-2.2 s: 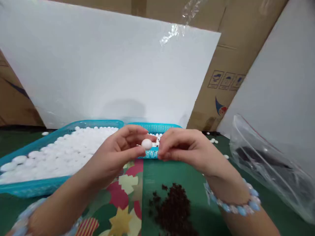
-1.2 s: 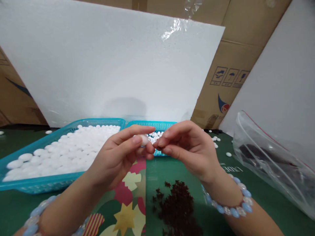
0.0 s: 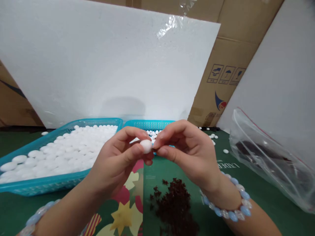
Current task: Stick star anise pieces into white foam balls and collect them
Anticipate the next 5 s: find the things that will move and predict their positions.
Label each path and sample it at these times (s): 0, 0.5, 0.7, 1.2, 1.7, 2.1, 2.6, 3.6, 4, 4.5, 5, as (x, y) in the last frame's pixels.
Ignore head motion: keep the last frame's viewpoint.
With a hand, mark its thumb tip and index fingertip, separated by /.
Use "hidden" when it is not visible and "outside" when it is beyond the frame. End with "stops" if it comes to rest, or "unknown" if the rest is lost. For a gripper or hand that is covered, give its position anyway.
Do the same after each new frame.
white foam ball: (146, 146) (147, 152) (148, 152) (147, 153) (145, 157) (146, 162) (145, 163) hidden (146, 149) (167, 150) (151, 152)
brown star anise piece: (154, 149) (156, 156) (156, 157) (156, 158) (156, 161) (155, 165) (152, 161) hidden hidden hidden hidden
left hand: (148, 142)/(148, 140) (149, 151)/(149, 146) (150, 153)/(150, 148) (149, 153)/(151, 146) (152, 168)/(149, 155) (149, 179)/(148, 165) (148, 180)/(152, 168) (150, 183)/(135, 123) (104, 130)/(102, 122) (90, 145)/(87, 147) (88, 147)/(82, 151)
right hand: (155, 150)/(164, 146) (157, 156)/(165, 154) (157, 157)/(168, 156) (157, 158)/(165, 155) (156, 158)/(165, 153) (155, 158)/(163, 162) (154, 152)/(154, 158) unknown

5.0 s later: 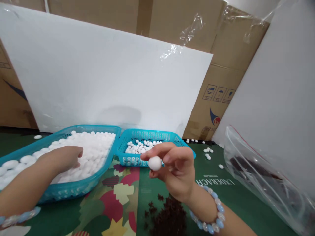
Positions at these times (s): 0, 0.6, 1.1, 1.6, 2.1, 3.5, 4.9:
white foam ball: (155, 163) (162, 143) (163, 138) hidden hidden hidden hidden
white foam ball: hidden hidden hidden (92, 141) (107, 143) (131, 160) (140, 158)
left hand: (85, 154)/(78, 158) (81, 159)/(81, 166) (84, 149)/(86, 148) (97, 140)/(99, 140) (118, 143)/(109, 142) (130, 160)/(132, 153) (137, 156)/(147, 150)
right hand: (150, 171)/(165, 170) (158, 140)/(157, 130) (158, 148)/(156, 139) (159, 148)/(154, 148) (167, 203)/(153, 194) (157, 203)/(155, 202) (159, 174)/(161, 172)

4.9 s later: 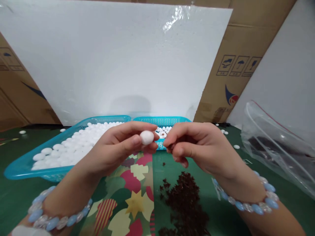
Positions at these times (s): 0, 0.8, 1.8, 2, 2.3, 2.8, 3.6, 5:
white foam ball: (147, 138) (152, 140) (152, 137) (152, 137) (153, 138) (154, 137) (155, 139) (154, 142)
brown star anise piece: (170, 147) (161, 139) (161, 137) (161, 137) (162, 137) (162, 137) (164, 139) (163, 145)
left hand: (144, 136)/(153, 129) (149, 141)/(157, 131) (151, 138)/(157, 132) (152, 137)/(158, 133) (153, 138)/(159, 134) (153, 138)/(160, 134) (153, 141)/(160, 136) (153, 143)/(160, 137)
right hand: (167, 150)/(169, 148) (163, 149)/(162, 147) (162, 142)/(167, 141) (162, 141)/(167, 140) (162, 141)/(166, 140) (162, 141)/(166, 140) (164, 143)/(169, 143) (163, 147)/(169, 149)

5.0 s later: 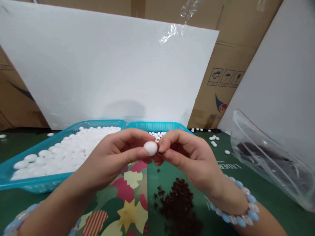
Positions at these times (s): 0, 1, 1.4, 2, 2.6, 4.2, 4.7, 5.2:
white foam ball: (151, 148) (149, 156) (148, 152) (149, 156) (150, 156) (240, 106) (299, 98) (245, 98)
brown star anise piece: (159, 151) (159, 158) (159, 158) (158, 159) (159, 158) hidden outside (256, 108)
left hand: (150, 149)/(157, 144) (152, 163)/(156, 154) (151, 158)/(156, 150) (150, 165)/(154, 157) (154, 160)/(155, 158) (252, 105)/(239, 101) (293, 106)/(314, 87) (243, 102)/(250, 87)
right hand: (159, 153)/(165, 155) (159, 159)/(168, 163) (159, 158)/(161, 163) stops

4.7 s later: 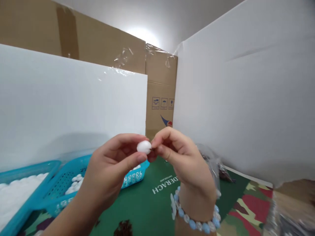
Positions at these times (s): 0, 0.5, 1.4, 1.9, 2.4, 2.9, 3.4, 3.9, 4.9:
white foam ball: (144, 147) (117, 151) (99, 160) (87, 162) (92, 159) (90, 164) (133, 174) (83, 162) (80, 172)
brown star anise piece: (153, 149) (126, 157) (107, 161) (95, 167) (100, 160) (96, 167) (182, 124) (103, 171) (93, 172)
left hand: (146, 151)/(146, 141) (120, 152)/(116, 144) (103, 162)/(95, 158) (92, 163)/(79, 163) (97, 161)/(90, 157) (94, 166)/(88, 161) (135, 174)/(137, 171) (88, 165)/(74, 154) (86, 172)/(73, 169)
right hand: (153, 147)/(157, 150) (132, 155)/(129, 163) (115, 157)/(109, 165) (106, 163)/(87, 177) (111, 155)/(101, 167) (107, 162)/(96, 177) (179, 126)/(179, 130) (109, 166)/(107, 175) (101, 168)/(87, 187)

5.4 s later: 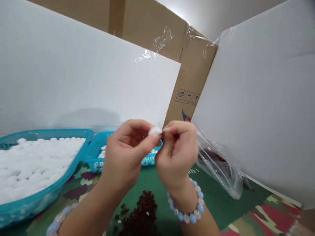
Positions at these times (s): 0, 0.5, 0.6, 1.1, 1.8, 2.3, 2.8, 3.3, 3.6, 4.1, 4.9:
white foam ball: (155, 133) (157, 132) (154, 131) (157, 131) (158, 133) (162, 135) (156, 136) (153, 136) (161, 134) (161, 132) (155, 130)
brown star anise piece: (163, 134) (183, 130) (176, 136) (163, 141) (167, 141) (167, 143) (164, 137) (158, 141) (164, 139) (185, 139) (157, 135)
left hand: (161, 139)/(161, 134) (161, 136)/(155, 125) (160, 136)/(153, 124) (162, 136)/(159, 117) (161, 139)/(159, 124) (166, 144)/(162, 124) (162, 143)/(157, 129) (156, 141)/(162, 132) (159, 139)/(166, 134) (165, 136)/(162, 122) (153, 135)/(153, 129)
right hand: (174, 128)/(172, 135) (184, 129)/(183, 135) (179, 136)/(179, 142) (168, 143)/(162, 146) (171, 147)/(167, 142) (174, 142)/(177, 131) (167, 133)/(164, 144) (164, 132)/(161, 146) (172, 130)/(164, 142) (194, 135)/(193, 145) (163, 132)/(159, 142)

